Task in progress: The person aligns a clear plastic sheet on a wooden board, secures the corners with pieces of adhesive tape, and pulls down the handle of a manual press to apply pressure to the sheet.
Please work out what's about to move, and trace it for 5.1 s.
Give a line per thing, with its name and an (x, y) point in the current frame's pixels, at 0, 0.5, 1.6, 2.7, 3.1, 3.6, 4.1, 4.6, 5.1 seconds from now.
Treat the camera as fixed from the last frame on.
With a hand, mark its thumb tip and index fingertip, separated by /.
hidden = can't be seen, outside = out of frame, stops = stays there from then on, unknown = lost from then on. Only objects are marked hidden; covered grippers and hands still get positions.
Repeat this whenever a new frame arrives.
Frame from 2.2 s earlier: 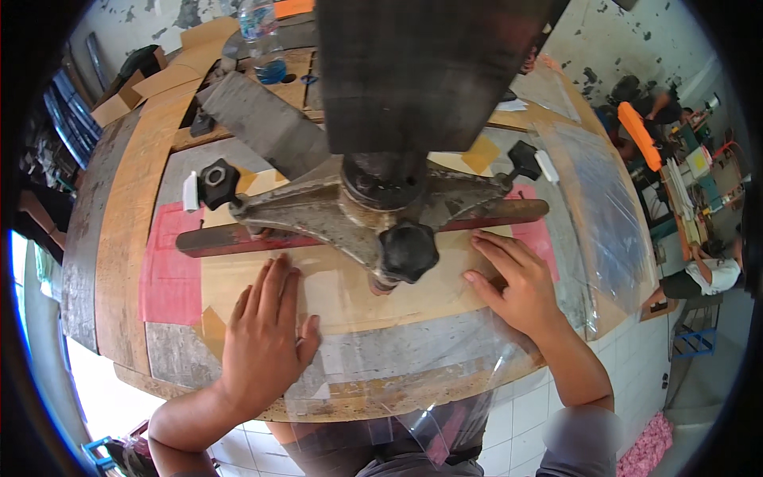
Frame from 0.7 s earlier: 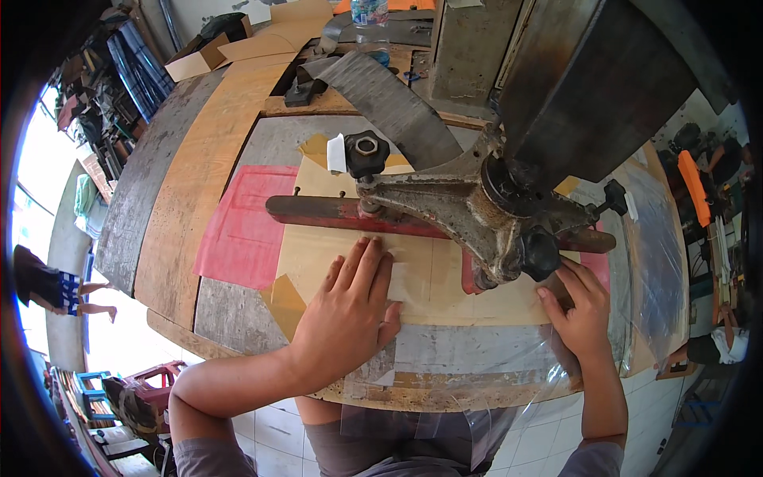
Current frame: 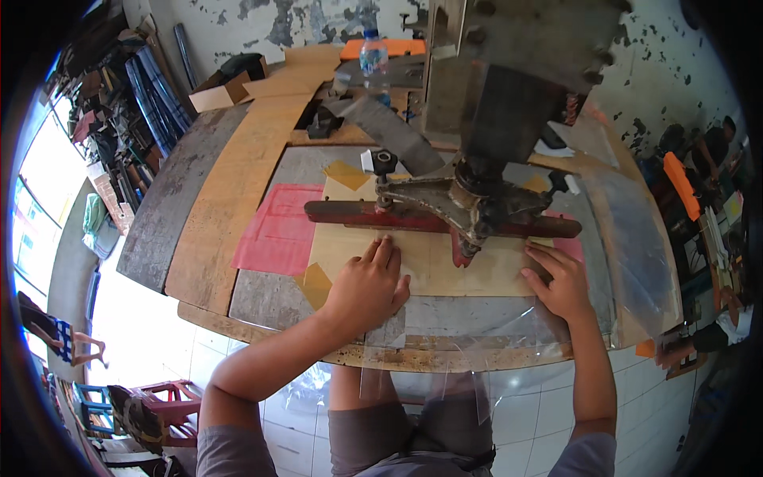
clear plastic sheet: (451, 320) (462, 324) (463, 331) (459, 328) (457, 328) (457, 325) (460, 332) stops
left hand: (403, 280)/(391, 251) (366, 301)/(364, 276) (332, 347)/(308, 331) unknown
right hand: (527, 273)/(533, 251) (557, 303)/(561, 282) (561, 371)/(577, 335) unknown

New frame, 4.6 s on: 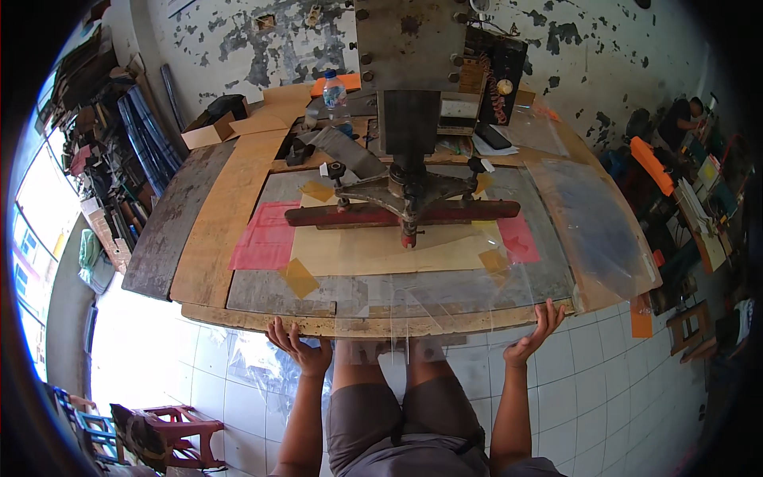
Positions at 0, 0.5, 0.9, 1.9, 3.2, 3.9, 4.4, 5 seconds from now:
left hand: (321, 328)/(292, 323) (322, 328)/(293, 324) (321, 330)/(293, 324) (292, 322)/(287, 311) (378, 282)/(389, 246) (372, 276)/(384, 250) (370, 273)/(383, 246) (359, 259)/(352, 247)
right hand: (527, 339)/(539, 306) (527, 339)/(540, 306) (526, 340)/(540, 305) (571, 300)/(558, 276) (473, 268)/(452, 245) (477, 249)/(457, 239) (479, 250)/(460, 240) (483, 262)/(467, 253)

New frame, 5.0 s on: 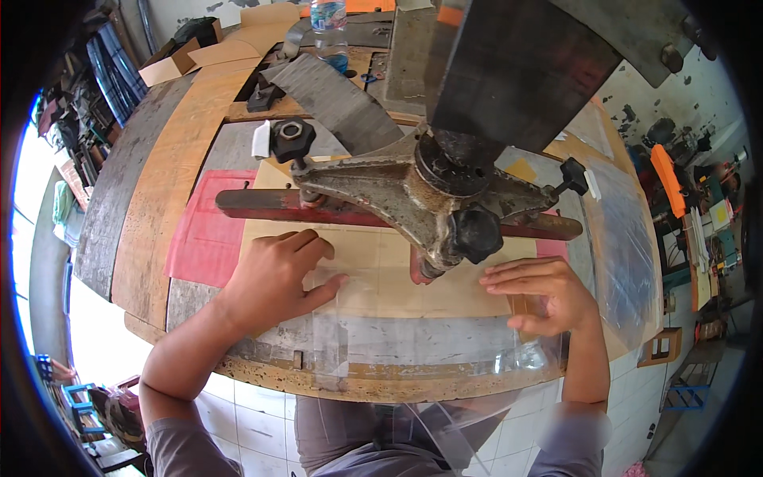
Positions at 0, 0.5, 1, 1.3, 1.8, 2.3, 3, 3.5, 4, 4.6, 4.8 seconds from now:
clear plastic sheet: (427, 340) (429, 345) (436, 355) (431, 359) (433, 369) (437, 350) (439, 349) (442, 350) (446, 364) stops
left hand: (335, 282)/(326, 262) (345, 303)/(335, 268) (343, 309)/(350, 271) (341, 311)/(348, 278) (338, 309)/(341, 282) (333, 294)/(332, 275) (335, 308)/(347, 269) (333, 319)/(353, 268) (344, 329)/(360, 297) (335, 276)/(335, 226) (337, 277)/(345, 228)
right hand: (512, 310)/(495, 295) (497, 311)/(485, 266) (496, 320)/(491, 263) (498, 313)/(502, 271) (514, 322)/(522, 303) (543, 304)/(540, 286) (552, 310)/(549, 287) (555, 314)/(552, 292) (553, 324)/(549, 300) (527, 331)/(522, 310) (525, 334)/(520, 313)

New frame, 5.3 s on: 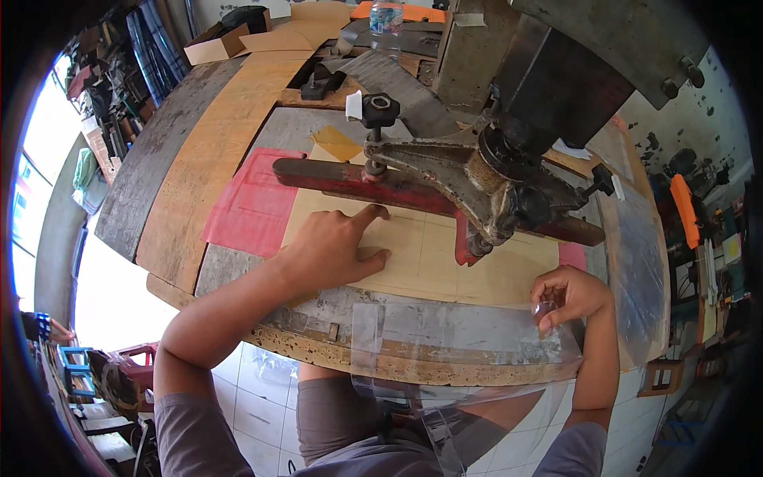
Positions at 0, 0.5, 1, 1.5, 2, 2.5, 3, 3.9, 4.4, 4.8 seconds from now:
clear plastic sheet: (463, 364) (460, 365) (460, 365) (468, 353) (462, 338) (459, 335) (460, 337) (463, 342) (459, 341) (459, 334)
left hand: (381, 253)/(381, 213) (382, 255)/(376, 207) (386, 259)/(376, 215) (393, 293)/(388, 275) (381, 274)/(374, 263) (377, 264)/(365, 254) (371, 261)/(353, 256) (366, 264)/(347, 262) (359, 263)/(342, 260) (369, 260)/(353, 254)
right hand: (542, 331)/(535, 311) (538, 332)/(531, 311) (539, 332)/(530, 312) (556, 322)/(552, 298) (559, 307)/(558, 286) (564, 302)/(562, 283) (564, 305)/(564, 283) (565, 308)/(570, 277) (567, 287)/(568, 272) (568, 280)/(570, 271)

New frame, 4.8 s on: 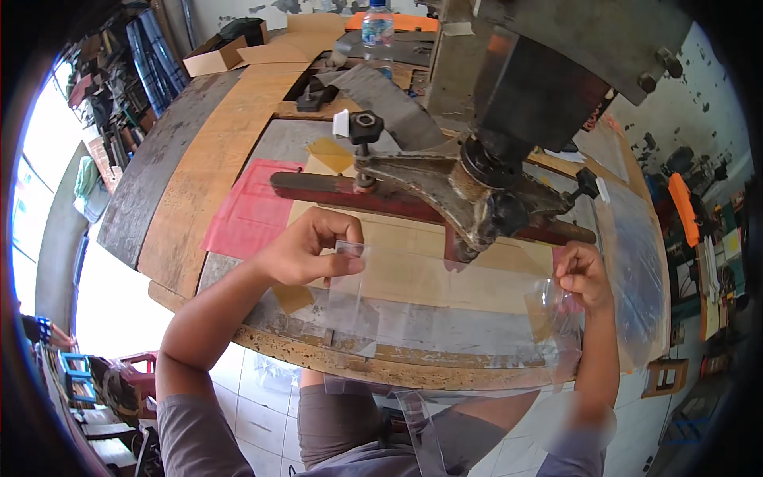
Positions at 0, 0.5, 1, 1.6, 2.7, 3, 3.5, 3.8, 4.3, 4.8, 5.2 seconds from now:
clear plastic sheet: (451, 337) (448, 339) (446, 335) (448, 334) (450, 337) (447, 340) (447, 339) (446, 340) (449, 348) stops
left hand: (360, 266)/(345, 261) (361, 267)/(345, 259) (357, 264)/(340, 261) (356, 256)/(350, 257) (355, 243)/(349, 257) (349, 238)/(345, 261) (349, 261)/(344, 255) (349, 260)/(341, 252) (372, 279)/(360, 261) (372, 299)/(384, 277) (360, 280)/(375, 277)
right hand: (561, 283)/(563, 273) (551, 279)/(551, 271) (555, 284)/(555, 276) (558, 286)/(557, 277) (560, 286)/(561, 276) (559, 287)/(559, 277) (558, 284)/(557, 275) (554, 283)/(553, 274) (545, 285)/(545, 275) (540, 285)/(538, 277) (540, 288)/(534, 283)

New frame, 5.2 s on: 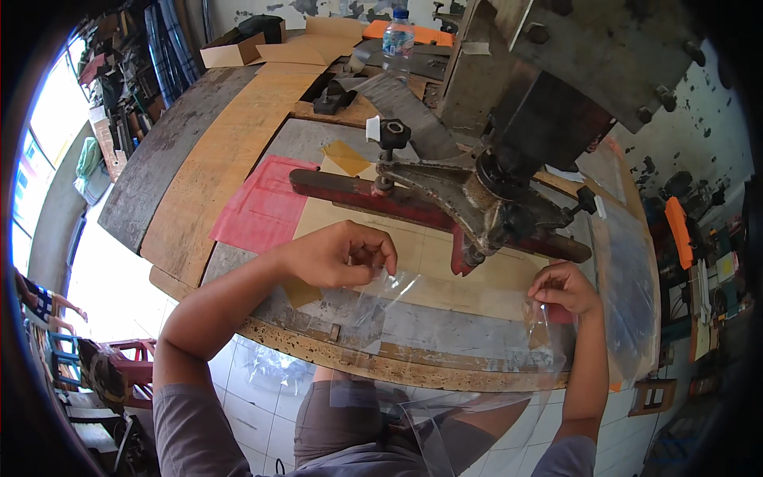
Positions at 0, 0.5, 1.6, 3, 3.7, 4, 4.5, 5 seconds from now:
clear plastic sheet: (451, 355) (426, 352) (373, 473) (304, 460) (303, 449) (350, 421) outside outside
left hand: (371, 280)/(385, 277) (350, 244)/(360, 243) outside outside/(234, 468) (189, 441)/(195, 420) (282, 427)/(252, 423) outside outside
right hand: (538, 299)/(532, 293) (529, 324)/(520, 293) outside/(422, 438) (386, 450)/(365, 414) (418, 457)/(416, 440) (448, 433)/(448, 420) (476, 457)/(492, 429) outside

